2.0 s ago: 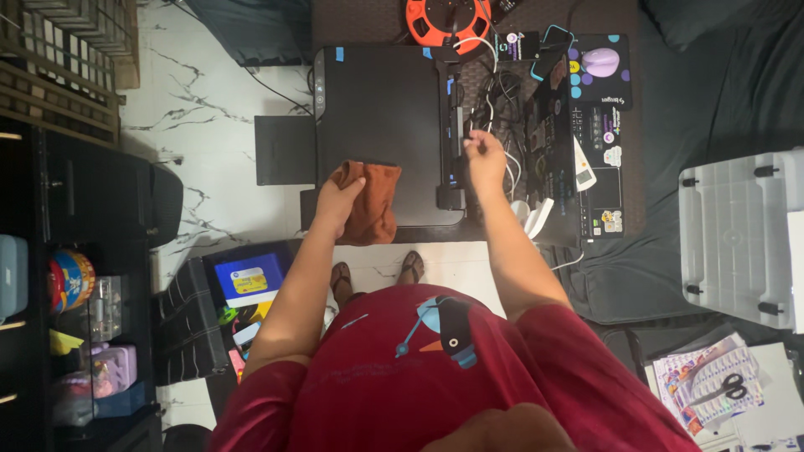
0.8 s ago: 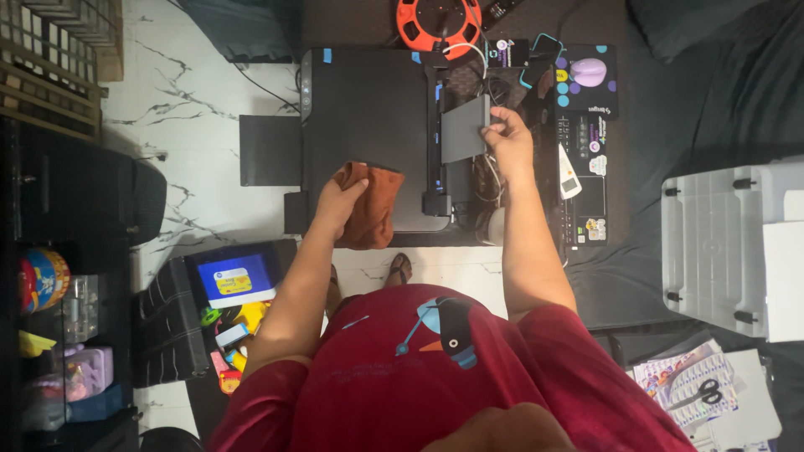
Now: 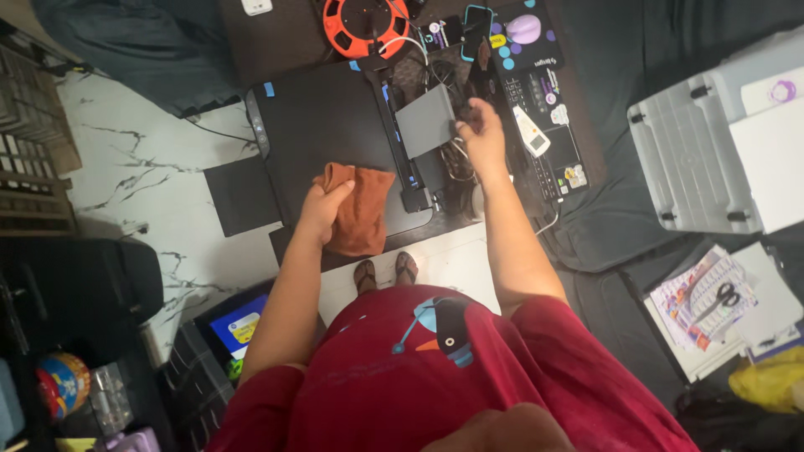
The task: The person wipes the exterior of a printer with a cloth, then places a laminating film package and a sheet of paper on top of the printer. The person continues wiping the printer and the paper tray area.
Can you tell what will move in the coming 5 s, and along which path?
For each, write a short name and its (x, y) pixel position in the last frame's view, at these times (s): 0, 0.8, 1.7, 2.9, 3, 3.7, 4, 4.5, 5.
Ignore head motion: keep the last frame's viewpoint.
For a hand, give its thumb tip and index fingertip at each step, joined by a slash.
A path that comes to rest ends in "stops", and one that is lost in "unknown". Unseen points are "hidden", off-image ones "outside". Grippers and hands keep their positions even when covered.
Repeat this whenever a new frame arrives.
brown cloth: (361, 208) (361, 115) (704, 195) (713, 199) (705, 208) (438, 239) (350, 271) (269, 253) (219, 242)
white paper sheet: (773, 169) (773, 169) (773, 169) outside outside (428, 150) (314, 191) (216, 172) (250, 43)
blue laminating film package: hidden hidden outside outside (764, 27) (297, 175) (200, 246) (95, 234) (94, 183)
left hand: (350, 181)/(349, 170) (356, 96)/(360, 76) (731, 163)/(713, 161) (753, 150)/(736, 145) (742, 176)/(733, 161) (417, 212)/(409, 199) (288, 256)/(313, 248) (201, 236)/(221, 250) (147, 226)/(159, 209)
right hand: (457, 123)/(470, 98) (513, 159)/(519, 140) (798, 219)/outside outside (780, 186)/(777, 160) (500, 161)/(487, 134) (396, 179)/(381, 161) (326, 132)/(313, 112) (348, 28)/(337, 3)

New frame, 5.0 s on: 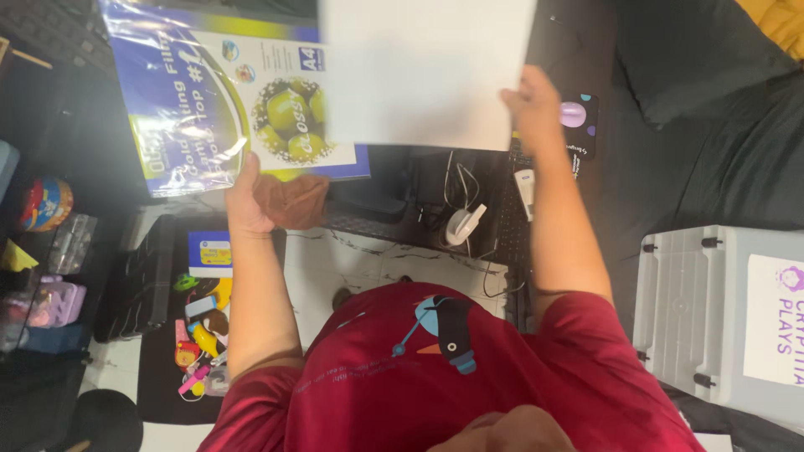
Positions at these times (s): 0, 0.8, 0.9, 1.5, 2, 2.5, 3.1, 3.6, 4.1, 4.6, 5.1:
brown cloth: (293, 201) (323, 180) (327, 182) (330, 185) (339, 184) (338, 185) (341, 186) (332, 190) (323, 190) (305, 171) (308, 165)
white paper sheet: (425, 65) (511, 143) (510, 148) (520, 148) (508, 141) (505, 143) (491, 138) (492, 134) (500, 134) (506, 138) (510, 145)
blue laminating film package: (236, 103) (298, 77) (307, 79) (317, 83) (325, 80) (327, 82) (331, 84) (315, 90) (314, 89) (309, 70) (321, 69)
left hand: (250, 157)/(264, 149) (286, 127)/(302, 123) (293, 125)/(307, 123) (301, 129)/(311, 131) (311, 127)/(322, 127) (310, 127)/(322, 126) (314, 130)/(321, 119) (301, 136)/(308, 129) (295, 129)/(300, 139) (284, 111)/(300, 108) (292, 106)/(308, 105)
right hand: (502, 93)/(505, 71) (561, 160)/(568, 143) (559, 162)/(564, 147) (569, 165)/(573, 148) (554, 151)/(567, 128) (546, 156)/(572, 121) (526, 157)/(559, 119) (519, 141)/(545, 107) (440, 151)/(443, 141) (458, 157)/(458, 144) (463, 161)/(464, 150)

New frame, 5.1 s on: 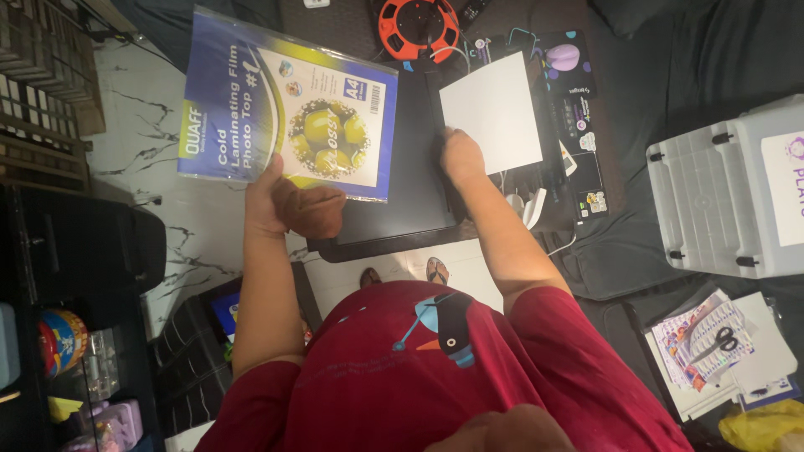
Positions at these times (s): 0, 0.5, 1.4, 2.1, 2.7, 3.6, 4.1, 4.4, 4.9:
brown cloth: (312, 211) (317, 212) (312, 236) (339, 239) (328, 243) (394, 109) (349, 96) (329, 148) (360, 169)
blue laminating film package: (289, 110) (302, 113) (371, 148) (382, 147) (374, 142) (378, 150) stops
left hand: (275, 160)/(286, 150) (286, 161)/(292, 147) (326, 186)/(340, 176) (349, 203)/(352, 198) (340, 202)/(331, 203) (368, 219)/(359, 184) (366, 223)/(355, 189) (367, 223)/(355, 186) (352, 194)/(349, 167)
right hand: (450, 146)/(446, 134) (444, 147)/(443, 132) (423, 164)/(415, 139) (421, 157)/(427, 130) (420, 153)/(433, 124) (382, 110)/(400, 69) (354, 118)/(337, 103) (341, 143)/(316, 139) (359, 180)/(342, 162)

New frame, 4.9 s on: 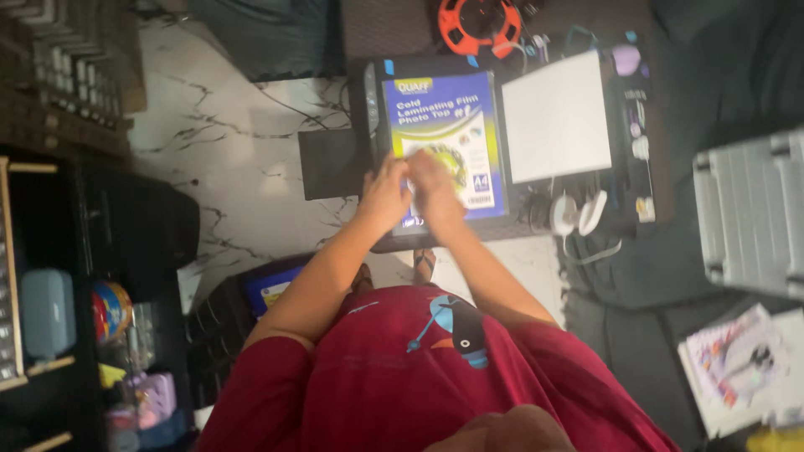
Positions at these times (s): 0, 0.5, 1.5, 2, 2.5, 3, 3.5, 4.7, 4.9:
brown cloth: (425, 169) (454, 197) (511, 209) (461, 253) (399, 248) (378, 253) (392, 225) (364, 165) (382, 115)
left hand: (410, 192)/(407, 163) (397, 196)/(408, 169) (396, 215)/(391, 171) (408, 243)/(387, 198) (379, 247)/(350, 231) (389, 265)/(381, 242) (395, 225)/(384, 205) (375, 173)/(374, 168) (388, 115)/(384, 116)
right hand: (422, 180)/(408, 162) (451, 207)/(443, 197) (537, 198)/(531, 183) (499, 228)/(490, 218) (424, 226)/(403, 228) (454, 268)/(442, 266) (435, 258)/(425, 246) (405, 223)/(393, 214) (407, 214)/(396, 205)

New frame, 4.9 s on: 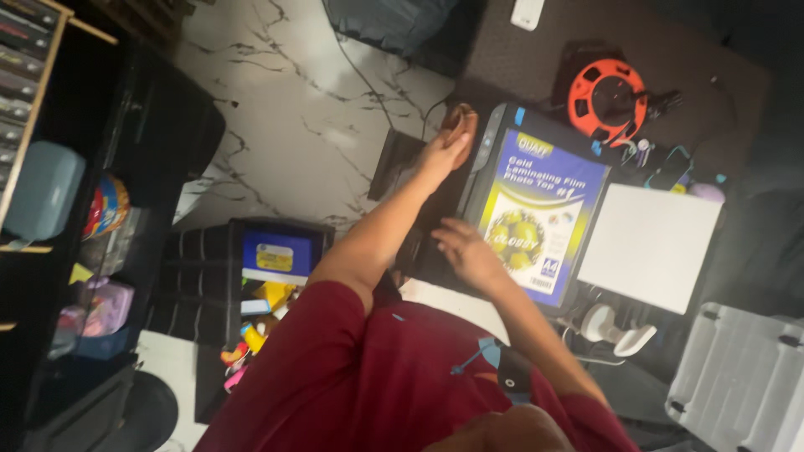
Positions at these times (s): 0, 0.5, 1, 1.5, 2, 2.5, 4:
brown cloth: (460, 131) (483, 103) (498, 106) (487, 104) (449, 171) (456, 189) (438, 157)
left hand: (467, 135)/(460, 132) (487, 108)/(489, 104) (507, 106)/(512, 105) (485, 115)/(483, 122) (458, 179)/(461, 167) (462, 185)/(462, 175) (425, 173)/(437, 159)
right hand: (441, 245)/(435, 230) (448, 210)/(446, 198) (446, 202)/(446, 191) (446, 203)/(447, 193) (450, 219)/(449, 209) (466, 277)/(456, 273) (426, 270)/(422, 255)

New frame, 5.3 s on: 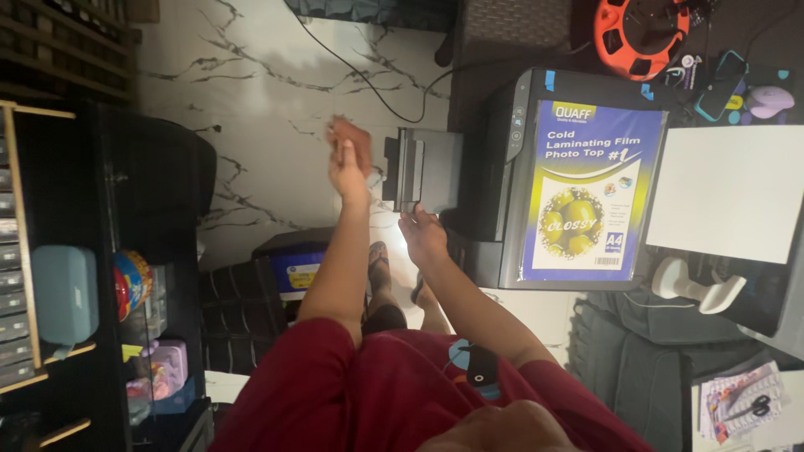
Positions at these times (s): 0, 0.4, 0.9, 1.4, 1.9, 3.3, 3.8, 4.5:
brown cloth: (352, 143) (430, 141) (434, 175) (439, 204) (440, 216) (387, 197) (382, 182) (390, 181)
left hand: (353, 141)/(357, 136) (423, 165)/(425, 143) (431, 181)/(432, 164) (435, 205)/(433, 185) (433, 216)/(426, 209) (400, 166)/(415, 169) (395, 151)/(413, 150) (403, 175)/(407, 158)
right hand: (423, 208)/(418, 209) (418, 211)/(416, 210) (418, 209)/(412, 203) (426, 208)/(416, 197) (424, 205)/(417, 199) (422, 214)/(419, 216) (421, 218)/(418, 220) (413, 238)/(413, 230)

